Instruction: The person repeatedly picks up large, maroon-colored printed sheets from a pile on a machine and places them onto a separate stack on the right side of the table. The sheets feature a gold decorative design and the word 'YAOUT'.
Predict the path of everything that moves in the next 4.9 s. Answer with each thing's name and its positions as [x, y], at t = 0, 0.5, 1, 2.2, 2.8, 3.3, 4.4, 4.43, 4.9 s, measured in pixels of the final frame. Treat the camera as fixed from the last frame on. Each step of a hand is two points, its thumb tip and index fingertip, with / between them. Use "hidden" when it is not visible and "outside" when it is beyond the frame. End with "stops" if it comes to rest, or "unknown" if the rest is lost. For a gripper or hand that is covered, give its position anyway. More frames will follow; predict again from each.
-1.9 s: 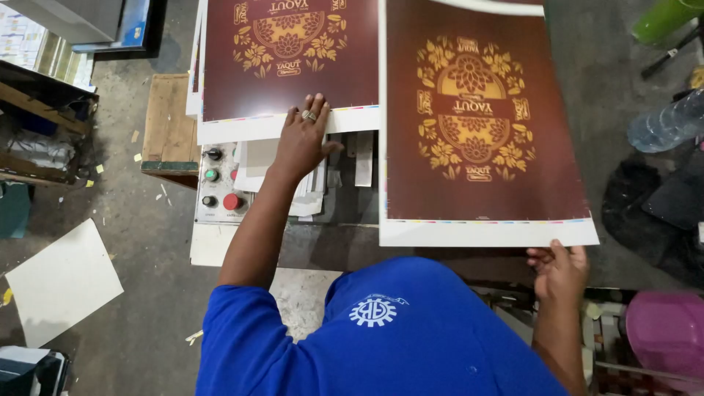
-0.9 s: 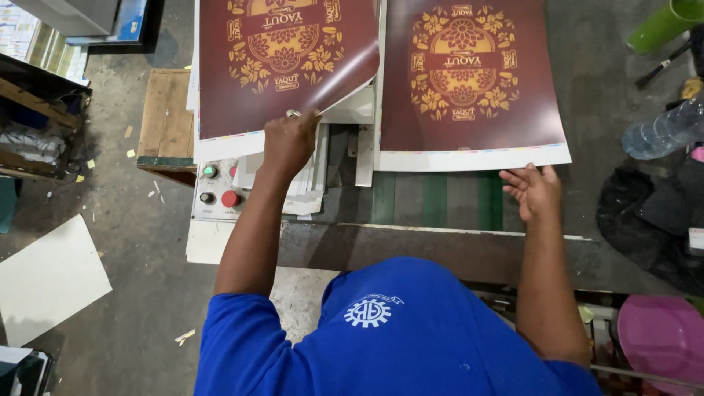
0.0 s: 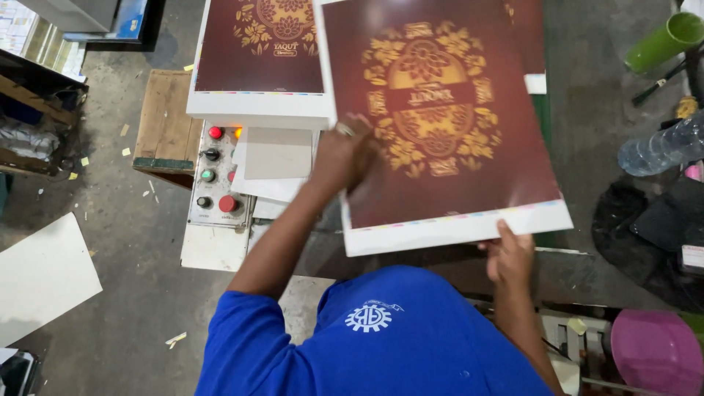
maroon and gold printed sheet: [431, 97] [482, 139] [463, 104] outside outside outside hidden hidden hidden
maroon and gold printed sheet: [275, 22] [275, 22] [288, 21] outside outside [469, 32] outside stops
maroon and gold printed sheet: hidden hidden hidden hidden outside outside [360, 9] [369, 7] [397, 23]
left hand: [373, 143]/[364, 126] [332, 118]/[317, 94] [331, 107]/[316, 102] [306, 79]/[308, 65] [427, 159]/[428, 141] [343, 131]/[315, 85] [407, 153]/[407, 133] [412, 155]/[410, 133] [436, 163]/[428, 140]
right hand: [499, 222]/[502, 212] [540, 254]/[544, 248] [508, 213]/[510, 209] [487, 112]/[485, 107] [436, 139]/[424, 137] [534, 171]/[535, 168] [433, 152]/[425, 141] [436, 152]/[427, 141] [468, 157]/[465, 150]

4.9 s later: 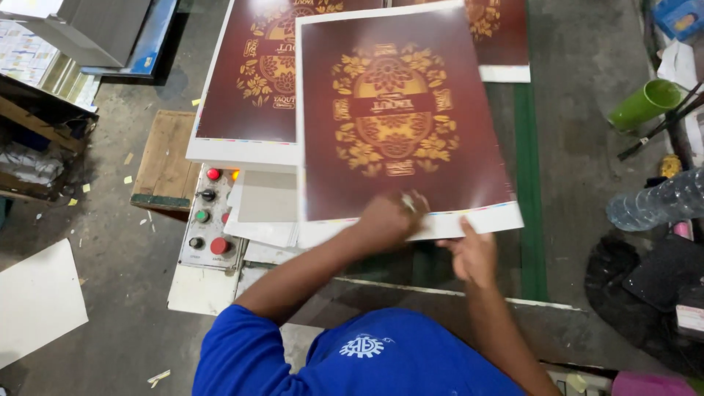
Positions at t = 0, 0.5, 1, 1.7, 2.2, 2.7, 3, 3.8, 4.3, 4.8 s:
maroon and gold printed sheet: [393, 108] [475, 139] [457, 75] [460, 59] [460, 59] hidden hidden hidden hidden hidden
maroon and gold printed sheet: [269, 53] [269, 53] [301, 35] [365, 113] [460, 173] [446, 148] [439, 120] [439, 120] hidden hidden
maroon and gold printed sheet: hidden hidden hidden [261, 83] [261, 83] [279, 88] [287, 111] [451, 181] [450, 204] [458, 137]
left hand: [429, 229]/[421, 205] [337, 179]/[326, 131] [325, 152]/[324, 146] [408, 218]/[402, 200] [332, 178]/[316, 142] [320, 161]/[320, 159] [327, 177]/[327, 166] [335, 175]/[316, 138] [326, 152]/[322, 152] [317, 163]/[313, 162]
right hand: [461, 219]/[459, 210] [533, 242]/[535, 238] [508, 150]/[504, 151] [454, 223]/[449, 216] [543, 281]/[545, 274] [518, 219]/[519, 213] [490, 225]/[487, 220] [537, 308]/[542, 298] [543, 315]/[545, 307] [506, 243]/[505, 239]

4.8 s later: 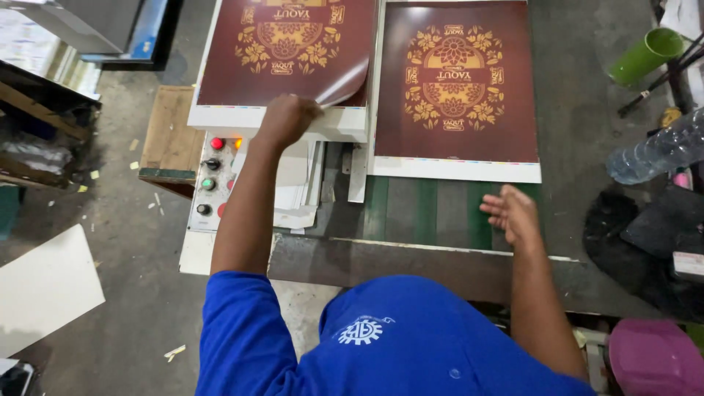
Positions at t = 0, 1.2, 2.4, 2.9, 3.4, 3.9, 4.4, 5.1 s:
maroon and gold printed sheet: [290, 18] [496, 125] [472, 48] outside outside hidden hidden hidden
maroon and gold printed sheet: hidden [310, 22] [310, 22] [327, 1] [455, 64] [488, 89] outside outside
maroon and gold printed sheet: hidden hidden hidden hidden outside outside [323, 2] [428, 92]
right hand: [506, 189]/[505, 187] [531, 266]/[524, 264] [530, 129]/[524, 128] [466, 159]/[459, 150] [529, 194]/[533, 183] [538, 213]/[541, 207] [518, 162]/[511, 160] [517, 210]/[517, 203]

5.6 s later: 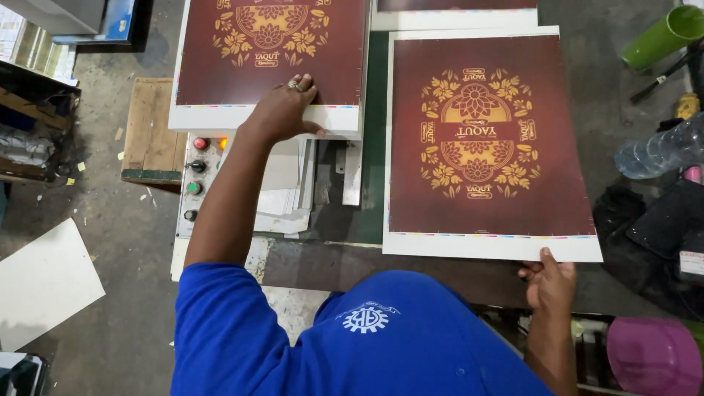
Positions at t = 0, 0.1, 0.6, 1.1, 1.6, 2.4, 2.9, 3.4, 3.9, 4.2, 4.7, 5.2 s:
maroon and gold printed sheet: [479, 132] [474, 128] [453, 72] [471, 28] hidden hidden hidden hidden hidden hidden hidden hidden
maroon and gold printed sheet: [271, 15] [271, 15] [264, 12] [339, 87] [444, 104] [454, 115] [454, 60] outside outside outside outside hidden
maroon and gold printed sheet: hidden hidden hidden [207, 35] [207, 35] [276, 28] [283, 27] [296, 2] [333, 24] [377, 48] [462, 91] [452, 31]
left hand: [323, 138]/[311, 91] [321, 135]/[310, 100] [301, 92]/[297, 88] [430, 216]/[416, 203] [340, 126]/[328, 95] [311, 96]/[308, 99] [321, 137]/[319, 127] [323, 138]/[326, 122] [415, 160]/[411, 137] [376, 129]/[370, 115] [322, 136]/[310, 88] [315, 109]/[314, 103]
right hand: [543, 248]/[547, 241] [537, 245]/[541, 240] [509, 174]/[504, 171] [446, 206]/[427, 200] [523, 234]/[523, 231] [517, 223]/[515, 217] [510, 163]/[504, 162] [508, 86]/[500, 88] [424, 166]/[418, 152] [484, 165]/[484, 156] [541, 204]/[544, 196] [522, 125]/[517, 123]

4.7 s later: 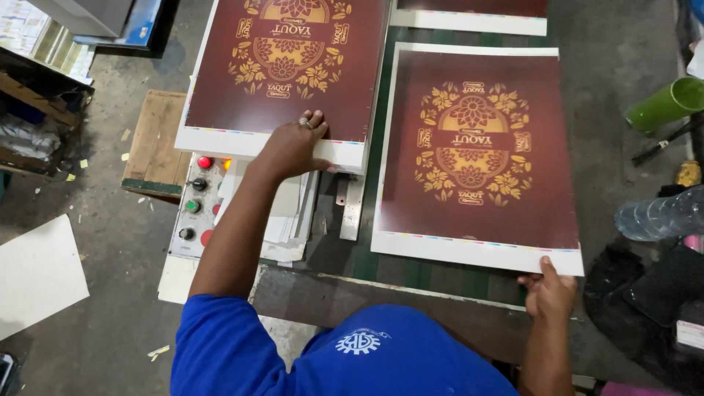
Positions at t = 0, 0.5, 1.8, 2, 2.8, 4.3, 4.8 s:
maroon and gold printed sheet: [473, 141] [467, 81] [456, 54] [456, 54] hidden hidden hidden
maroon and gold printed sheet: [292, 33] [298, 41] [466, 182] [470, 192] [469, 75] hidden hidden
maroon and gold printed sheet: hidden hidden [284, 51] [284, 51] [289, 67] [491, 219] [570, 232]
maroon and gold printed sheet: hidden hidden hidden hidden hidden [301, 67] [319, 76]
left hand: [331, 171]/[323, 124] [327, 147]/[326, 140] [337, 177]/[312, 130] [330, 171]/[309, 131] [306, 153]/[307, 148] [339, 175]/[324, 168] [347, 177]/[346, 169]
right hand: [544, 256]/[547, 248] [529, 175]/[524, 172] [537, 313]/[540, 305] [539, 309]/[543, 301] [512, 175]/[502, 174] [506, 247]/[501, 240] [476, 225]/[477, 210]

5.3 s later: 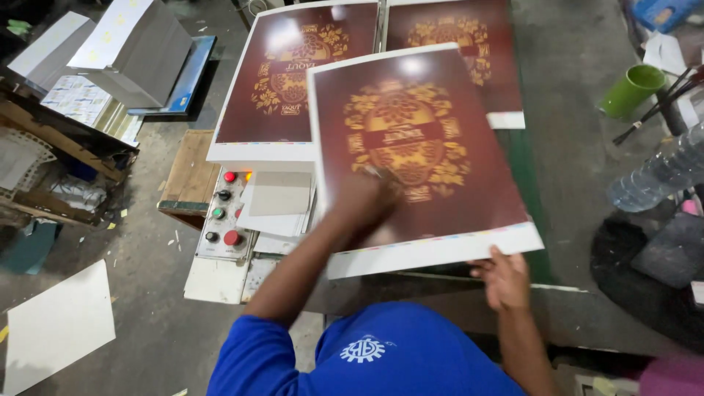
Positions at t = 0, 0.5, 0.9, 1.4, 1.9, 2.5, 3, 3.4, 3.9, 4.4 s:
maroon and gold printed sheet: [403, 136] [460, 175] [450, 140] [480, 96] [480, 96] hidden hidden hidden hidden hidden
maroon and gold printed sheet: [293, 66] [293, 66] [303, 71] [372, 108] [447, 137] [477, 159] [467, 127] [510, 101] [510, 101] hidden
maroon and gold printed sheet: hidden hidden hidden [276, 66] [276, 66] [323, 57] [359, 87] [391, 124] [401, 135] [469, 168]
left hand: [391, 190]/[383, 185] [327, 167]/[313, 138] [314, 143]/[311, 139] [416, 222]/[404, 209] [355, 151]/[346, 139] [311, 123]/[311, 123] [369, 164]/[362, 164] [447, 252]/[430, 241] [406, 204]/[406, 199] [347, 176]/[330, 134]
right hand: [492, 247]/[490, 239] [536, 283]/[534, 275] [504, 234]/[502, 229] [441, 242]/[433, 229] [515, 252]/[513, 247] [533, 272]/[528, 268] [498, 231]/[493, 228] [470, 240]/[440, 233] [483, 246]/[478, 240] [557, 288]/[556, 280]

